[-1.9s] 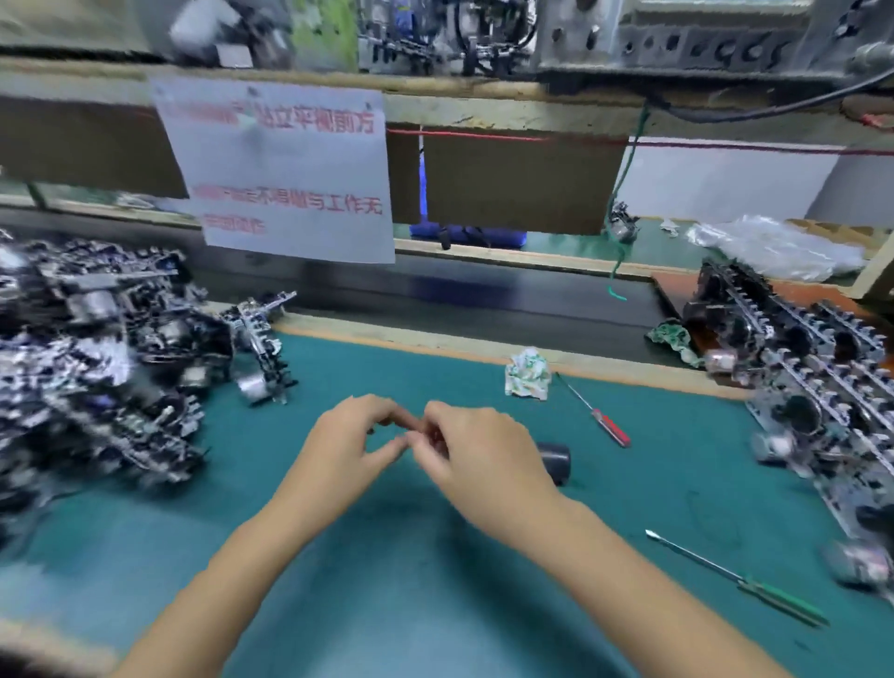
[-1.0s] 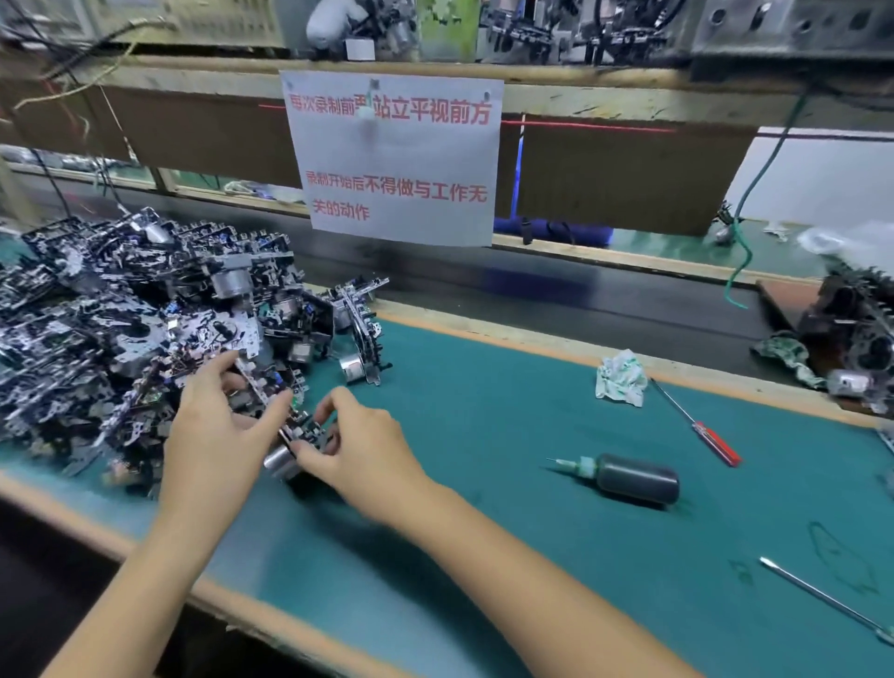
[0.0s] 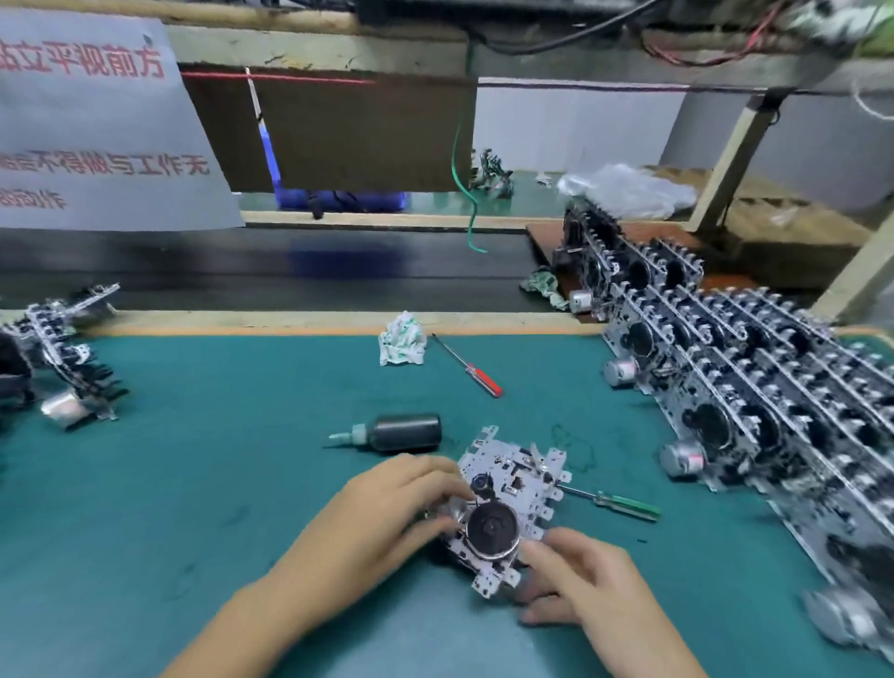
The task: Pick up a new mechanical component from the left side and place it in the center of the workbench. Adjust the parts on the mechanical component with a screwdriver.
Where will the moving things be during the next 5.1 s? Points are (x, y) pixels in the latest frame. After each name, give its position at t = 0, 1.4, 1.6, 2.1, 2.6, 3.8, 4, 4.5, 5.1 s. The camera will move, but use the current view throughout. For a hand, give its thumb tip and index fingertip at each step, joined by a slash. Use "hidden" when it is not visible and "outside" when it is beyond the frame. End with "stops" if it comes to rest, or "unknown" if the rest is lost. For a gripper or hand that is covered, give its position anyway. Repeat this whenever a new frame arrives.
metal cassette mechanism with motor: (503, 509) (473, 502) (473, 504) (469, 510) (486, 455) (448, 468) (449, 470) stops
green-handled screwdriver: (601, 499) (601, 499) (601, 499) (601, 499) hidden (571, 521) (566, 536) (562, 533) (547, 527)
left hand: (465, 517)/(471, 498) (458, 592)/(455, 423) (457, 592)/(459, 423) (446, 574)/(463, 426) (439, 486)/(468, 447) (415, 408)/(491, 448) stops
right hand: (512, 542)/(511, 557) (541, 506)/(566, 554) (536, 501)/(566, 555) (483, 599)/(475, 425) (514, 534)/(470, 477) (503, 461)/(515, 512) (490, 478)/(507, 528) (492, 489)/(518, 543) (492, 481)/(515, 539)

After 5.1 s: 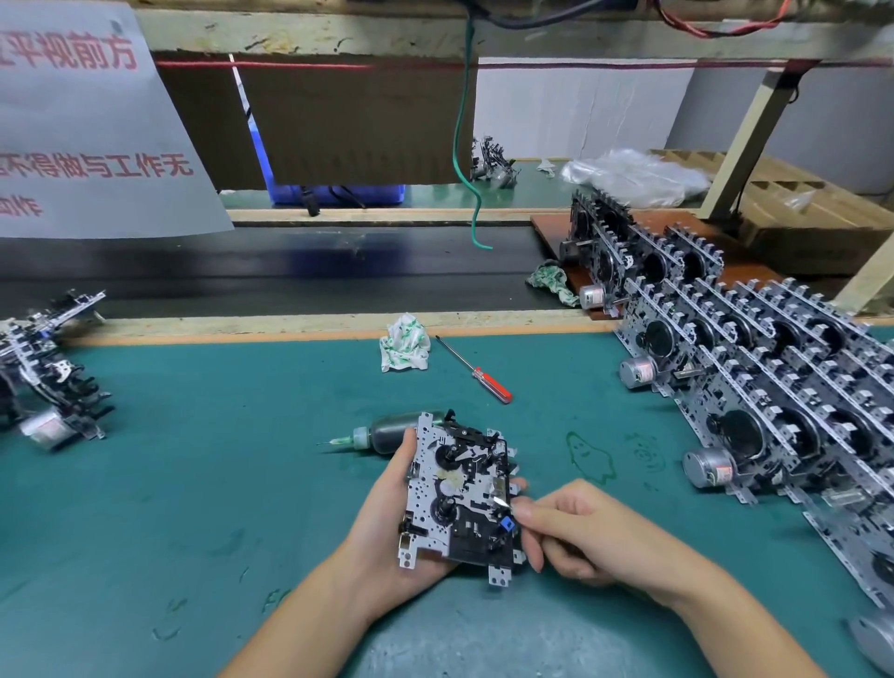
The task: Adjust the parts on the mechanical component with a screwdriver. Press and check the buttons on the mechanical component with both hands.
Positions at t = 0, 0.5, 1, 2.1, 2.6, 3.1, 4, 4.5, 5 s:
metal cassette mechanism with motor: (461, 498) (464, 498) (468, 501) (469, 500) (472, 501) (471, 503) (469, 497) (462, 551) (499, 522)
green-handled screwdriver: (566, 547) (575, 556) (587, 555) (589, 567) (593, 565) (595, 567) (618, 548) (576, 449) (576, 449)
left hand: (425, 426)/(502, 465) (429, 424)/(505, 465) (433, 425)/(505, 466) (430, 427)/(506, 466) (432, 425)/(507, 467) (433, 431)/(509, 472) (387, 412)/(502, 457) (427, 427)/(457, 529) (458, 596)/(401, 560)
right hand: (505, 501)/(533, 567) (499, 501)/(542, 570) (498, 505)/(565, 565) (510, 506)/(572, 575) (508, 505)/(578, 560) (506, 505)/(574, 567) (555, 441)/(571, 509) (523, 560)/(525, 505) (523, 586)/(587, 573)

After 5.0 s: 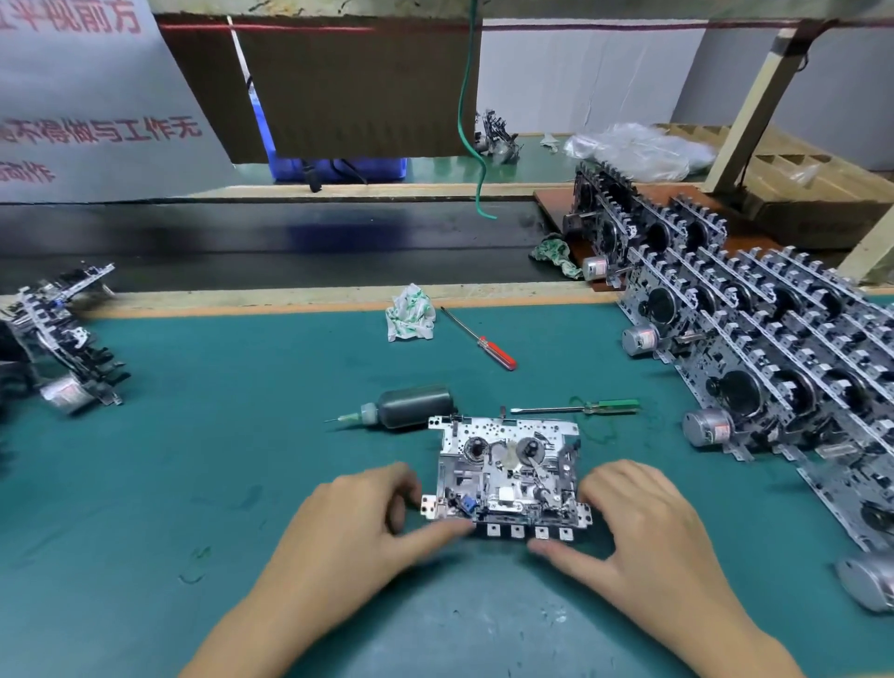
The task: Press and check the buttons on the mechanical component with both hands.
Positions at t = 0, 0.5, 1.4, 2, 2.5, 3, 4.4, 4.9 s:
left hand: (469, 536)/(412, 512) (495, 537)/(413, 542) (491, 578)/(401, 540) (467, 539)/(395, 536) (488, 550)/(387, 536) (472, 572)/(393, 552) (490, 542)/(397, 542) (489, 532)/(422, 536)
right hand: (528, 533)/(589, 523) (531, 536)/(580, 521) (519, 529)/(587, 528) (528, 538)/(585, 531) (524, 531)/(584, 532) (537, 531)/(589, 525) (531, 528)/(576, 521) (401, 404)/(424, 394)

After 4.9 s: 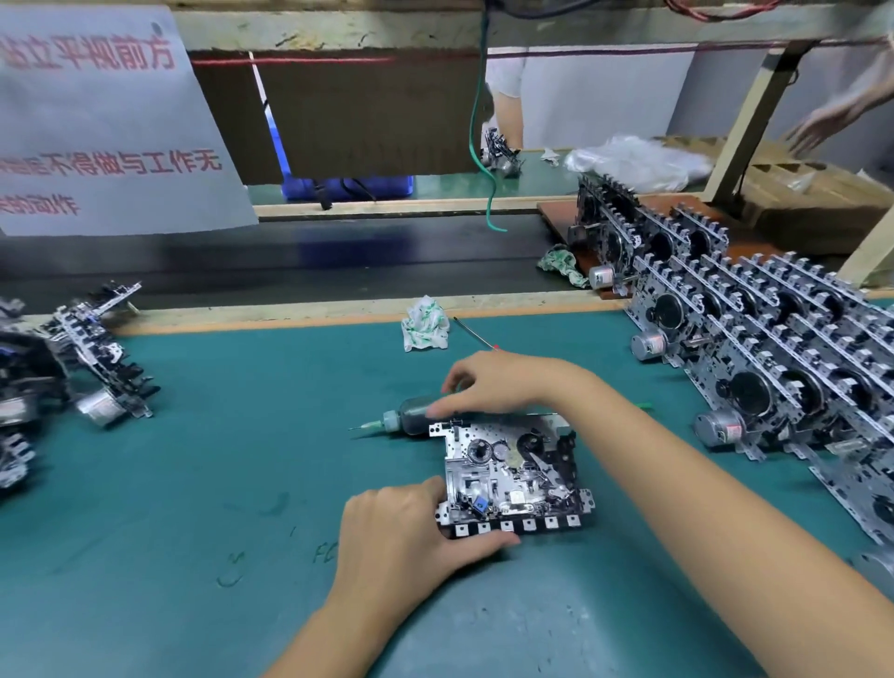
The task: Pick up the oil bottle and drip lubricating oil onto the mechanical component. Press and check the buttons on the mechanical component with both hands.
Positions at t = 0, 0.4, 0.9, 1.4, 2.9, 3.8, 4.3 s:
metal cassette mechanism with motor: (511, 475) (508, 472) (508, 473) (508, 475) (495, 466) (480, 458) (424, 449)
dark oil bottle with green nozzle: (423, 417) (477, 338) (636, 427) (628, 437) (551, 349) (487, 361) (487, 361)
left hand: (514, 530)/(447, 537) (517, 529)/(450, 516) (507, 522)/(437, 537) (509, 526)/(443, 533) (502, 520)/(434, 531) (490, 520)/(418, 514) (448, 520)/(357, 472)
right hand: (422, 410)/(442, 400) (472, 341)/(481, 330) (652, 398)/(618, 407) (604, 405)/(591, 420) (525, 353)/(559, 316) (545, 442)/(569, 476) (523, 501)/(522, 482)

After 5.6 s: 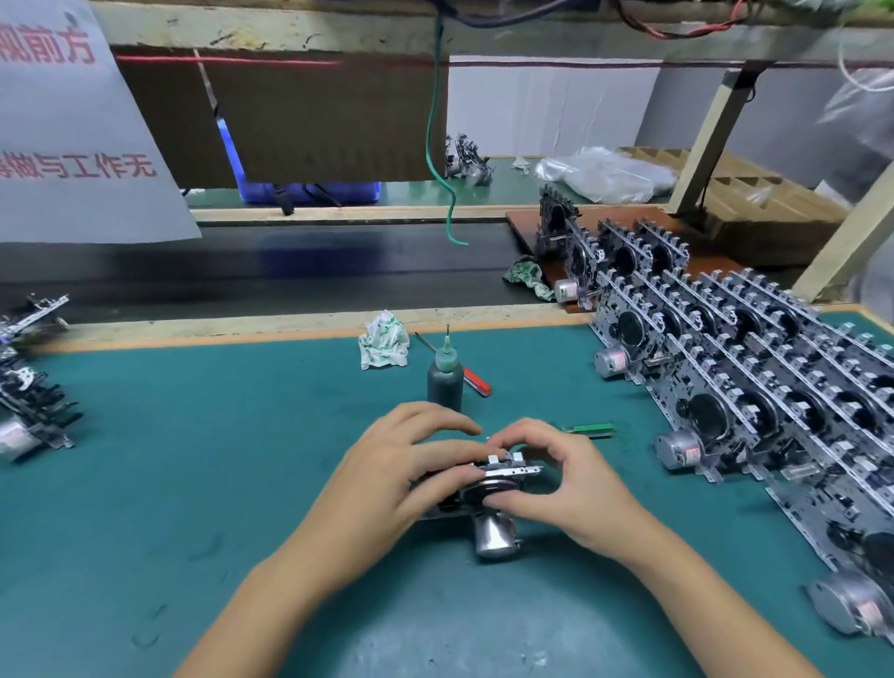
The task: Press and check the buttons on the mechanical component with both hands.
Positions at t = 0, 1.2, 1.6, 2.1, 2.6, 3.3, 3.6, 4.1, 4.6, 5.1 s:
metal cassette mechanism with motor: (486, 492) (486, 492) (485, 490) (486, 491) (488, 492) (487, 492) (489, 490) (488, 493) (480, 488) (546, 496)
left hand: (478, 462)/(502, 452) (478, 455)/(505, 444) (478, 455)/(505, 442) (480, 454)/(508, 445) (481, 453)/(507, 443) (479, 458)/(506, 447) (478, 457)/(507, 446) (479, 454)/(507, 444) (482, 463)/(497, 424) (538, 446)/(529, 446)
right hand: (481, 500)/(481, 459) (508, 489)/(528, 485) (484, 500)/(482, 458) (479, 509)/(479, 467) (498, 509)/(518, 484) (472, 509)/(472, 464) (491, 517)/(475, 456) (515, 501)/(509, 477) (495, 474)/(515, 458) (547, 467)/(594, 482)

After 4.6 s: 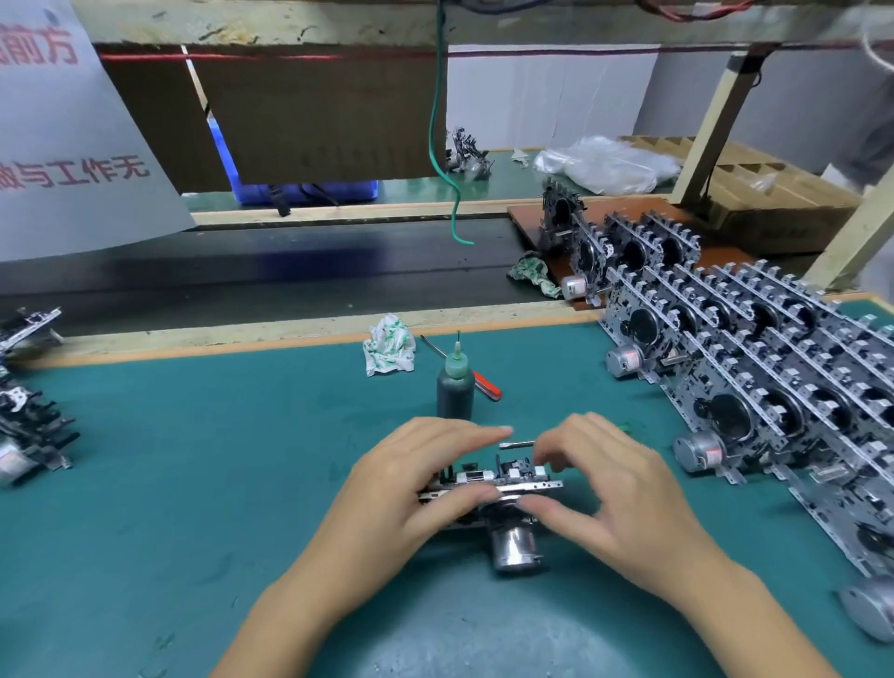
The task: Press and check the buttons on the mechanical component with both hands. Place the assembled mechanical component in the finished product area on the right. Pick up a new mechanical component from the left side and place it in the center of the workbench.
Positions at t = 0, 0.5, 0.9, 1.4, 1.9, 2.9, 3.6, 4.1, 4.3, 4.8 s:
metal cassette mechanism with motor: (500, 503) (572, 512) (888, 582) (884, 574) (844, 574) stops
metal cassette mechanism with motor: hidden hidden hidden hidden outside outside (474, 537) (485, 524) (488, 519) (489, 527)
left hand: (502, 479)/(515, 435) (563, 461)/(551, 458) outside/(892, 481) (827, 498)/(867, 453) (299, 524)/(302, 499) (54, 589)/(68, 530) (465, 619)/(455, 445) (472, 635)/(446, 438) (470, 597)/(455, 432) (482, 634)/(453, 441)
right hand: (514, 488)/(534, 469) (572, 482)/(621, 495) (893, 538)/outside (860, 508)/outside (286, 549)/(308, 521) (138, 515)/(110, 496) (519, 572)/(521, 520) (572, 493)/(566, 469) (569, 493)/(565, 475) (537, 527)/(534, 465)

